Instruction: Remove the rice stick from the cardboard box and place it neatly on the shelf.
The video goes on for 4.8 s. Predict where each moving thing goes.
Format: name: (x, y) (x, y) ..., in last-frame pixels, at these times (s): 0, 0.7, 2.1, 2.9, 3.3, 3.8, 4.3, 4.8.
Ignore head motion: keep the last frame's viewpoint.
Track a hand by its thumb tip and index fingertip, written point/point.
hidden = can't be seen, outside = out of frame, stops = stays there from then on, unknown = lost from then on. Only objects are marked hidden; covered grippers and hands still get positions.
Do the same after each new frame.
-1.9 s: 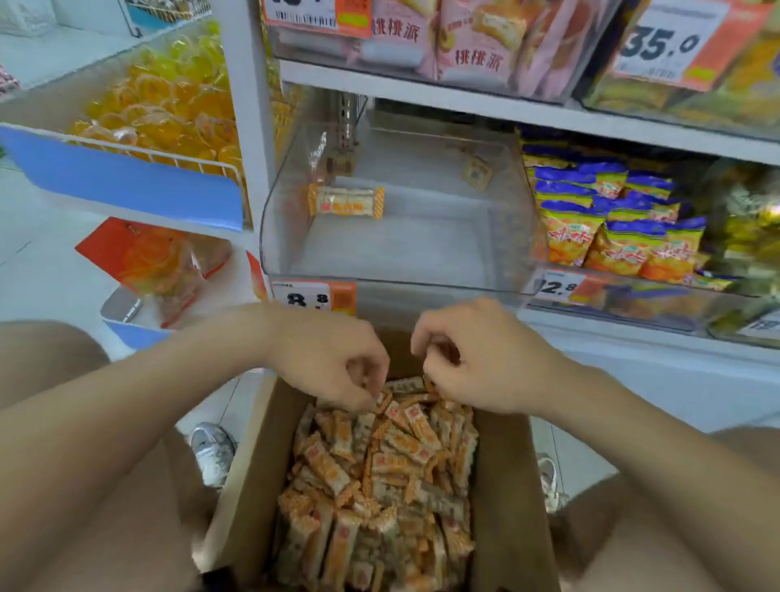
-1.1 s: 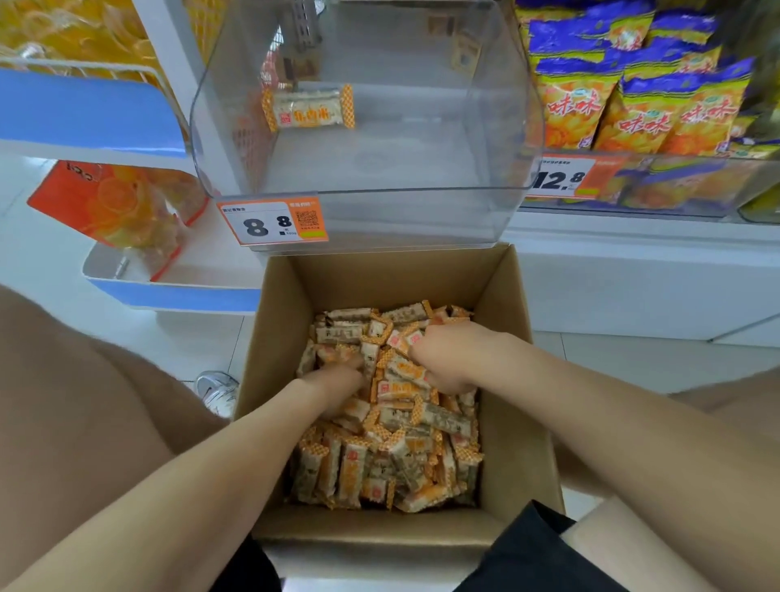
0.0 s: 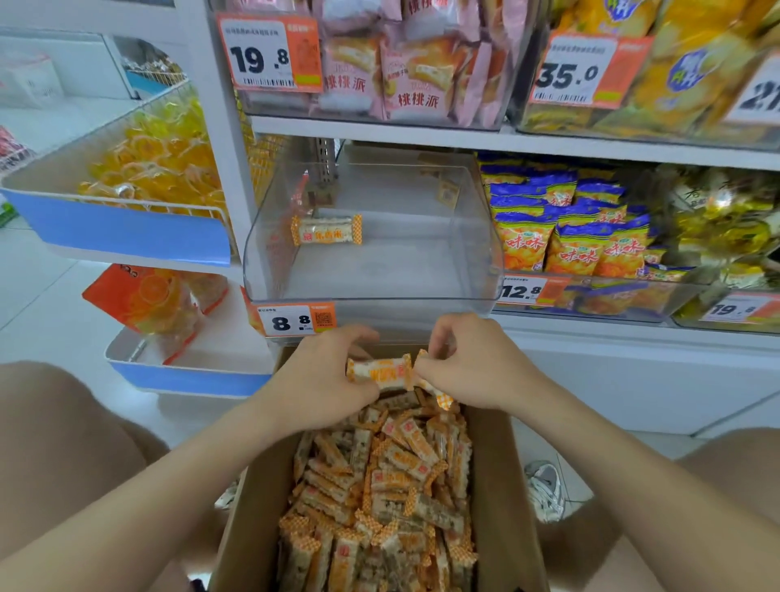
orange and white rice stick packet: (380, 372) (376, 298) (318, 237) (325, 235) stops
orange and white rice stick packet: (433, 387) (405, 284) (320, 248) stops
bunch of orange and white rice stick packets: hidden hidden hidden hidden hidden hidden (394, 463) (391, 428)
left hand: (373, 382)/(382, 337) (380, 295)/(378, 273) (244, 248)/(244, 235) (262, 237)/(249, 219) (351, 408)/(347, 405) (360, 463)/(363, 462) (361, 463)/(363, 462) (381, 429)/(376, 437)
right hand: (419, 364)/(434, 360) (419, 293)/(418, 271) (334, 245)/(337, 233) (342, 231)/(341, 222) (388, 395)/(388, 400) (426, 447)/(426, 435) (395, 485)/(411, 459) (377, 448)/(390, 431)

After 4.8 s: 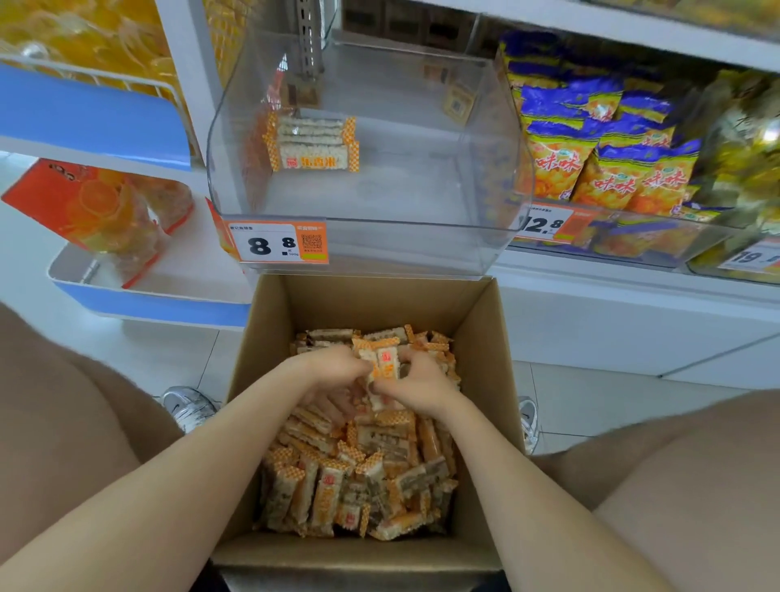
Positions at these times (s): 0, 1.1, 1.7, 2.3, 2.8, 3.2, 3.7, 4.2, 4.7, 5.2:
bunch of orange and white rice stick packets: (381, 365) (356, 276) (334, 180) (301, 173) (300, 171) stops
bunch of orange and white rice stick packets: hidden hidden hidden hidden hidden hidden hidden hidden (425, 375) (399, 347)
left hand: (371, 366)/(365, 373) (347, 279)/(349, 243) (232, 181)/(213, 138) (230, 175)/(212, 132) (237, 166)/(204, 126) (335, 269)/(339, 266) (339, 373)/(350, 367) (359, 388)/(396, 357) (380, 387)/(381, 371) (375, 359)/(385, 333)
right hand: (367, 385)/(380, 368) (364, 289)/(353, 248) (350, 191)/(337, 160) (310, 178)/(325, 129) (318, 166)/(333, 135) (379, 323)/(354, 331) (440, 381)/(428, 382) (443, 399)/(438, 378) (429, 387)/(417, 354) (407, 342)/(396, 320)

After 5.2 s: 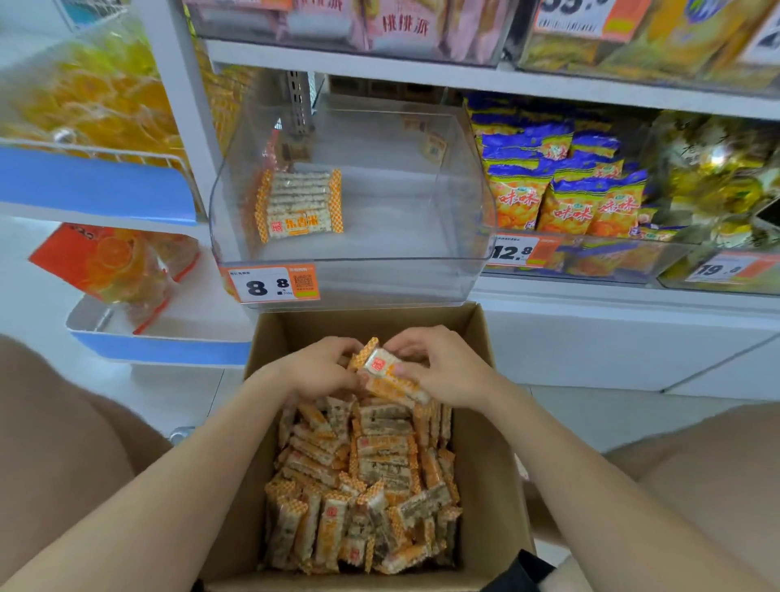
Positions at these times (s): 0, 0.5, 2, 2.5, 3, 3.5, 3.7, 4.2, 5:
bunch of orange and white rice stick packets: (390, 373) (344, 324) (290, 234) (299, 231) stops
bunch of orange and white rice stick packets: hidden hidden hidden hidden hidden (371, 455) (371, 453) (369, 381) (319, 275)
left hand: (368, 387)/(376, 362) (332, 332)/(347, 307) (220, 230)/(212, 203) (278, 268)/(274, 262) (329, 443)/(339, 443) (321, 492)/(334, 472) (312, 484)/(328, 468) (343, 373)/(344, 375) (290, 247)/(287, 222)
right hand: (396, 368)/(385, 348) (358, 330)/(348, 309) (301, 231)/(298, 211) (333, 300)/(322, 304) (400, 441)/(398, 443) (389, 464)/(383, 450) (374, 468)/(384, 444) (372, 392)/(384, 373) (337, 302)/(324, 254)

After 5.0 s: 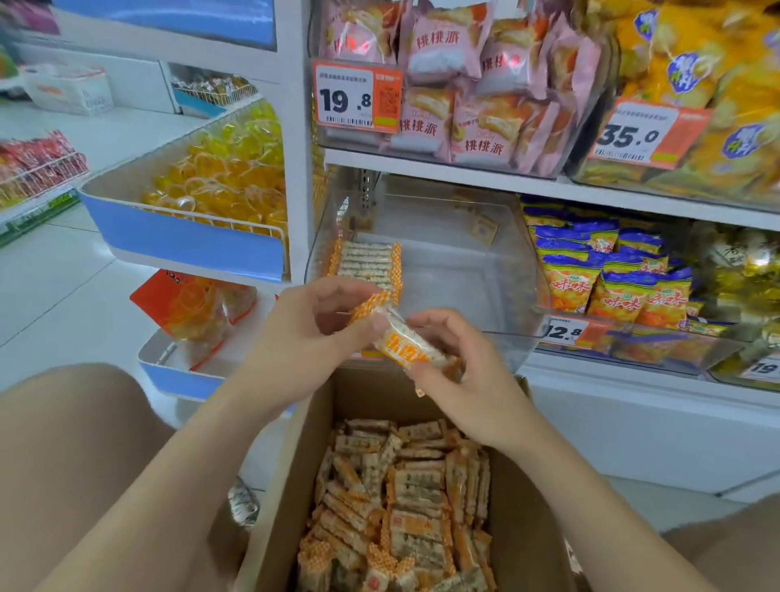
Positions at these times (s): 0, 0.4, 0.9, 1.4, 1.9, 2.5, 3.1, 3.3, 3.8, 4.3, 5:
bunch of orange and white rice stick packets: (403, 342) (376, 290) (355, 310) (359, 313) (360, 314) (362, 313) (365, 312) (364, 310) (359, 312) (353, 312) (357, 305)
left hand: (386, 317)/(382, 295) (298, 285)/(293, 251) (293, 297)/(303, 283) (297, 293)/(305, 279) (296, 295)/(304, 279) (301, 288)/(306, 278) (302, 286)/(306, 278) (301, 288)/(305, 278) (296, 295)/(303, 279) (294, 297)/(301, 281) (404, 439)/(398, 439)
right hand: (413, 366)/(408, 323) (390, 308)/(382, 278) (371, 320)/(367, 296) (376, 316)/(384, 293) (366, 323)/(391, 272) (373, 316)/(384, 291) (367, 321)/(411, 277) (373, 323)/(401, 275) (362, 320)/(378, 278) (356, 318)/(371, 281) (428, 470)/(431, 476)

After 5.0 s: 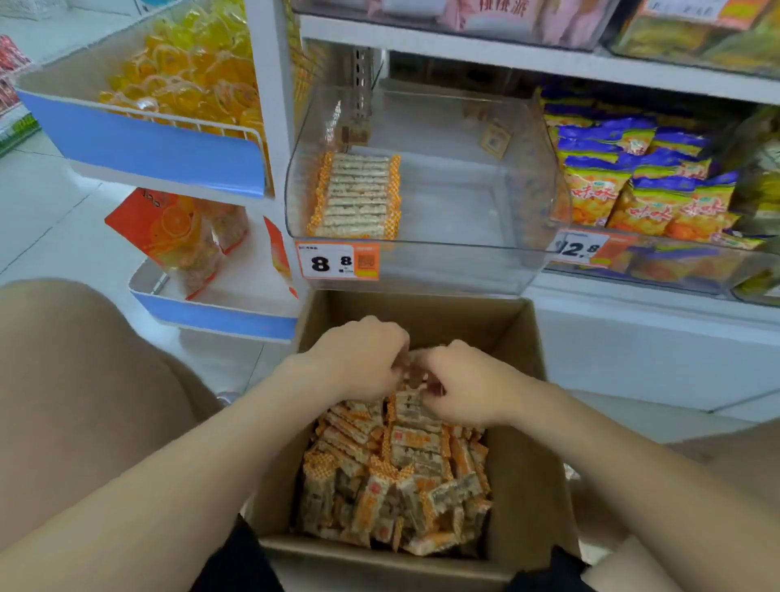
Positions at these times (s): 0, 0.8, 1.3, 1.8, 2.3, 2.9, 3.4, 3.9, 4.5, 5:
bunch of orange and white rice stick packets: hidden hidden (410, 384) (408, 344) (397, 268) (369, 253) (366, 254) (356, 243) stops
left hand: (403, 362)/(397, 363) (365, 447)/(369, 444) (399, 371)/(409, 363) (411, 317)/(412, 316) (394, 242)/(395, 214) (289, 216)/(285, 173) (296, 216)/(281, 168) (392, 415)/(398, 399) (379, 476)/(388, 461) (397, 391)/(397, 392)
right hand: (427, 392)/(430, 398) (420, 488)/(407, 472) (419, 370)/(430, 364) (419, 355)/(425, 312) (419, 283)/(411, 234) (375, 242)/(370, 225) (359, 220)/(367, 219) (447, 420)/(450, 421) (455, 470)/(451, 466) (434, 394)/(453, 363)

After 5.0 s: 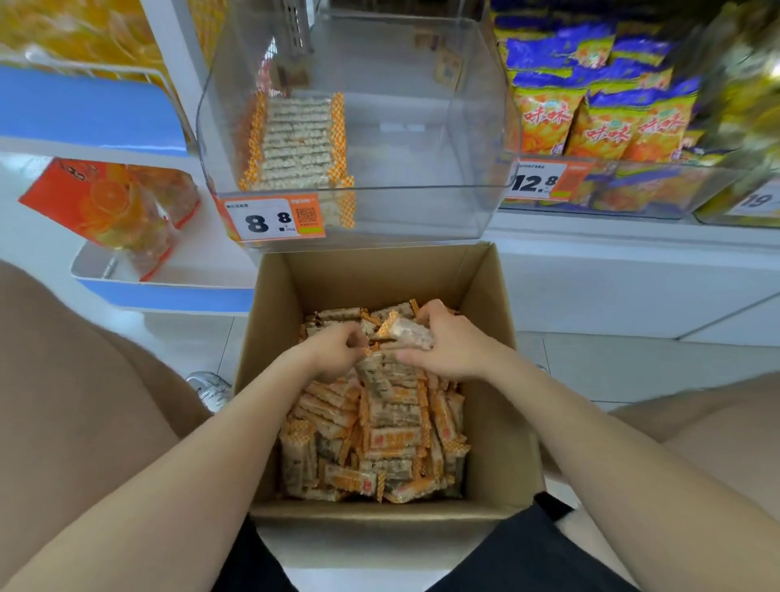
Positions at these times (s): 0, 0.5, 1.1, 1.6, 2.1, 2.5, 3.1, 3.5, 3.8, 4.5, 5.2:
orange and white rice stick packet: (384, 355) (376, 287) (374, 269) (321, 198) (309, 171) (319, 207) (307, 210) (298, 208) (295, 204) (299, 211) (299, 211)
orange and white rice stick packet: (408, 331) (430, 291) (410, 256) (334, 218) (318, 184) (332, 217) (320, 219) (311, 217) (311, 215) (350, 206) (343, 217)
left hand: (363, 348)/(364, 349) (356, 292)/(367, 273) (356, 283)/(373, 236) (294, 193)/(316, 162) (201, 139)/(190, 101) (203, 150)/(191, 101) (205, 153)/(192, 99) (202, 158)/(190, 99) (201, 168)/(190, 101) (203, 166)/(189, 99) (222, 198)/(255, 180)
right hand: (397, 347)/(417, 314) (438, 272)/(429, 271) (417, 260)/(454, 220) (365, 225)/(342, 183) (345, 179)/(322, 162) (324, 184)/(316, 190) (298, 200)/(327, 206) (277, 222)/(310, 213) (300, 214)/(313, 206) (341, 197)/(364, 184) (325, 205)/(347, 189)

